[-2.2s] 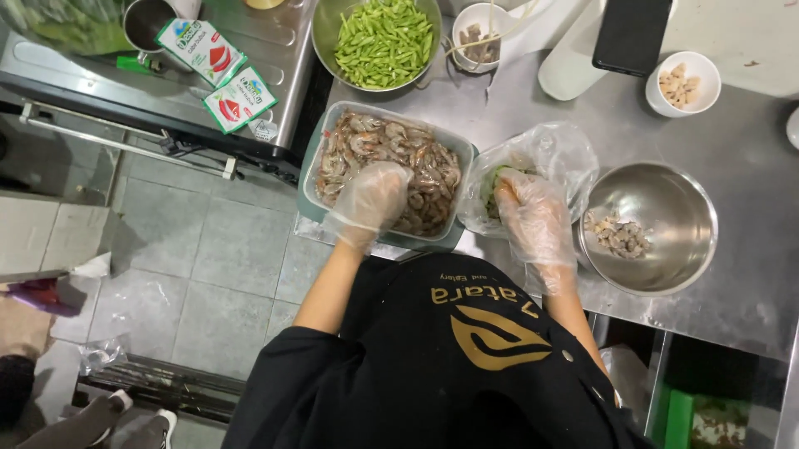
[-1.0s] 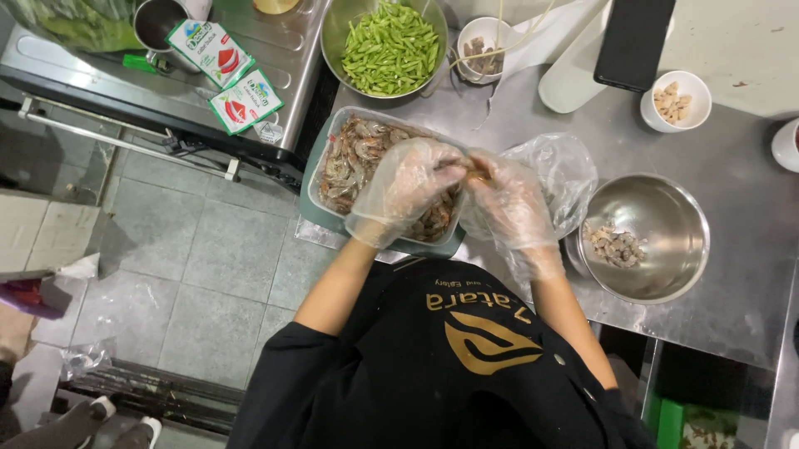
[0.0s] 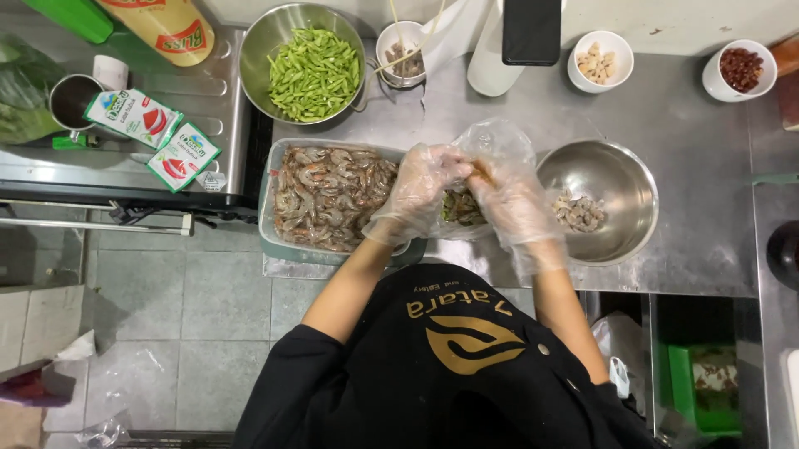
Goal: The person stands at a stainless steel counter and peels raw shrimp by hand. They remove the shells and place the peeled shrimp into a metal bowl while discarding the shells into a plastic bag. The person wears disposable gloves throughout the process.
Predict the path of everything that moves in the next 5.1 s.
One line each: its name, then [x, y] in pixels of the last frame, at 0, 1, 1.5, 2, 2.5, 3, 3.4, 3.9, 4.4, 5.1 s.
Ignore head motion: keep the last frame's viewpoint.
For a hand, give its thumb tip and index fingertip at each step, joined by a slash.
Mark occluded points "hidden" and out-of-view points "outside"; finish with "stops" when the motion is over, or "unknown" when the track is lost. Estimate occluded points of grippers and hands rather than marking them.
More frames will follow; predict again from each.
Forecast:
raw shrimp: hidden hidden hidden [450, 183] [470, 180] [467, 178] [464, 184] [475, 184] [549, 181] hidden
left hand: [497, 174]/[489, 157] [386, 171]/[376, 166] [319, 195]/[313, 197] [431, 191]/[445, 193] [474, 171]/[469, 177] [469, 169]/[466, 168] [473, 177]/[466, 183] [477, 171]/[472, 170] [554, 165]/[547, 161] [371, 221]/[371, 214]
right hand: [478, 183]/[470, 172] [458, 212]/[467, 205] [443, 207]/[449, 199] [447, 184]/[429, 182] [468, 191]/[462, 196] [464, 185]/[461, 193] [469, 199]/[473, 201] [488, 207]/[495, 212] [488, 221]/[489, 225] [456, 198]/[450, 182]

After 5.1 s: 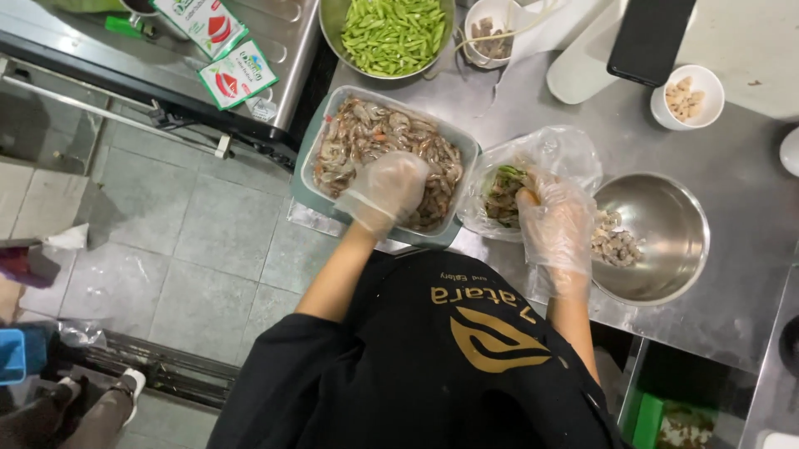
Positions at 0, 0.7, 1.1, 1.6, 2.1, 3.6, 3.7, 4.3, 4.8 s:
raw shrimp: hidden [442, 148] [440, 144] [438, 155] [481, 176] [566, 189] [570, 190] hidden hidden
left hand: [414, 195]/[415, 188] [458, 159]/[454, 158] [449, 145]/[440, 134] [405, 163]/[408, 152] [452, 188]/[462, 168] [589, 180]/[582, 184] [589, 180]/[588, 177] [713, 217]/[711, 207] [569, 137]/[589, 145]
right hand: [520, 196]/[518, 179] [485, 193]/[485, 165] [434, 165]/[426, 154] [430, 169]/[423, 169] [474, 184]/[475, 195] [490, 192]/[494, 201] [474, 188]/[478, 196] [478, 171]/[484, 175] [497, 204]/[501, 210]

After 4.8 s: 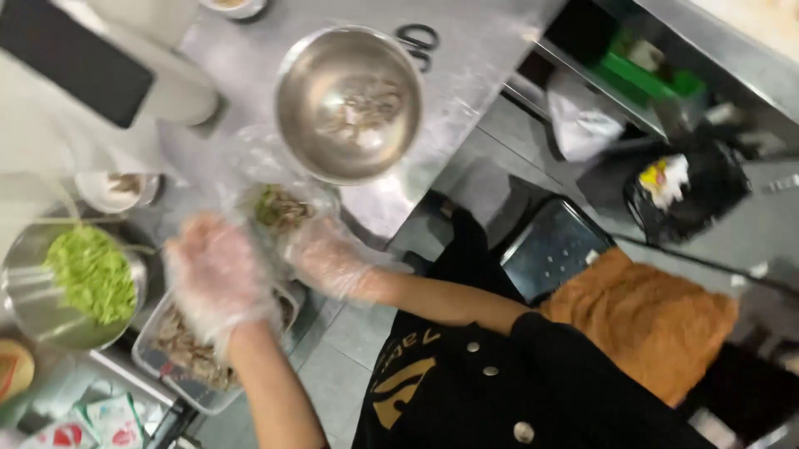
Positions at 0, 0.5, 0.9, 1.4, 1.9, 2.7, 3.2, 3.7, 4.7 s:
left hand: [159, 247]/[180, 216] [129, 347]/[141, 337] [159, 381]/[175, 356] [174, 371]/[184, 356] [211, 327]/[222, 295] [305, 299]/[278, 257] [266, 308]/[262, 259] [266, 247]/[277, 232] [231, 346]/[237, 334]
right hand: [274, 258]/[289, 245] [273, 282]/[278, 265] [270, 290]/[285, 276] [301, 290]/[310, 275] [319, 260]/[288, 225] [346, 269]/[333, 256] [335, 299]/[332, 290] [342, 271]/[324, 257] [258, 293]/[252, 295]

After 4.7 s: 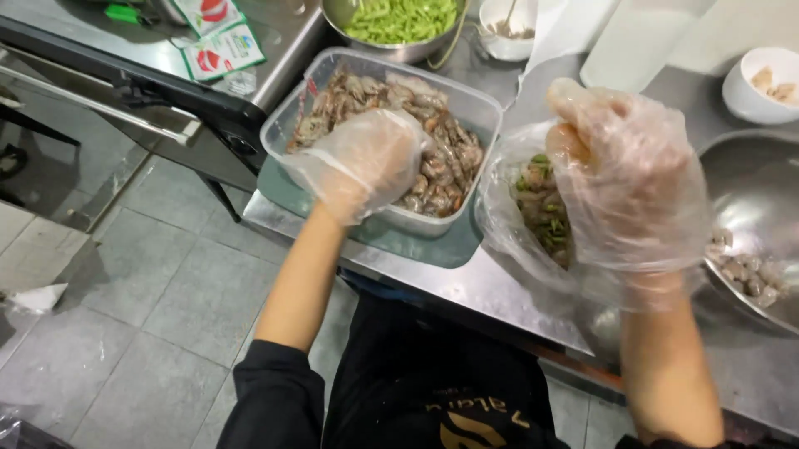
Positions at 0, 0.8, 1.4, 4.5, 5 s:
left hand: [379, 123]/[405, 125] [451, 103]/[455, 103] [460, 110]/[455, 126] [368, 62]/[439, 48] [419, 81]/[463, 78]
right hand: [572, 104]/[560, 98] [589, 216]/[581, 166] [562, 230]/[552, 225] [618, 163]/[628, 148] [593, 149]/[598, 144]

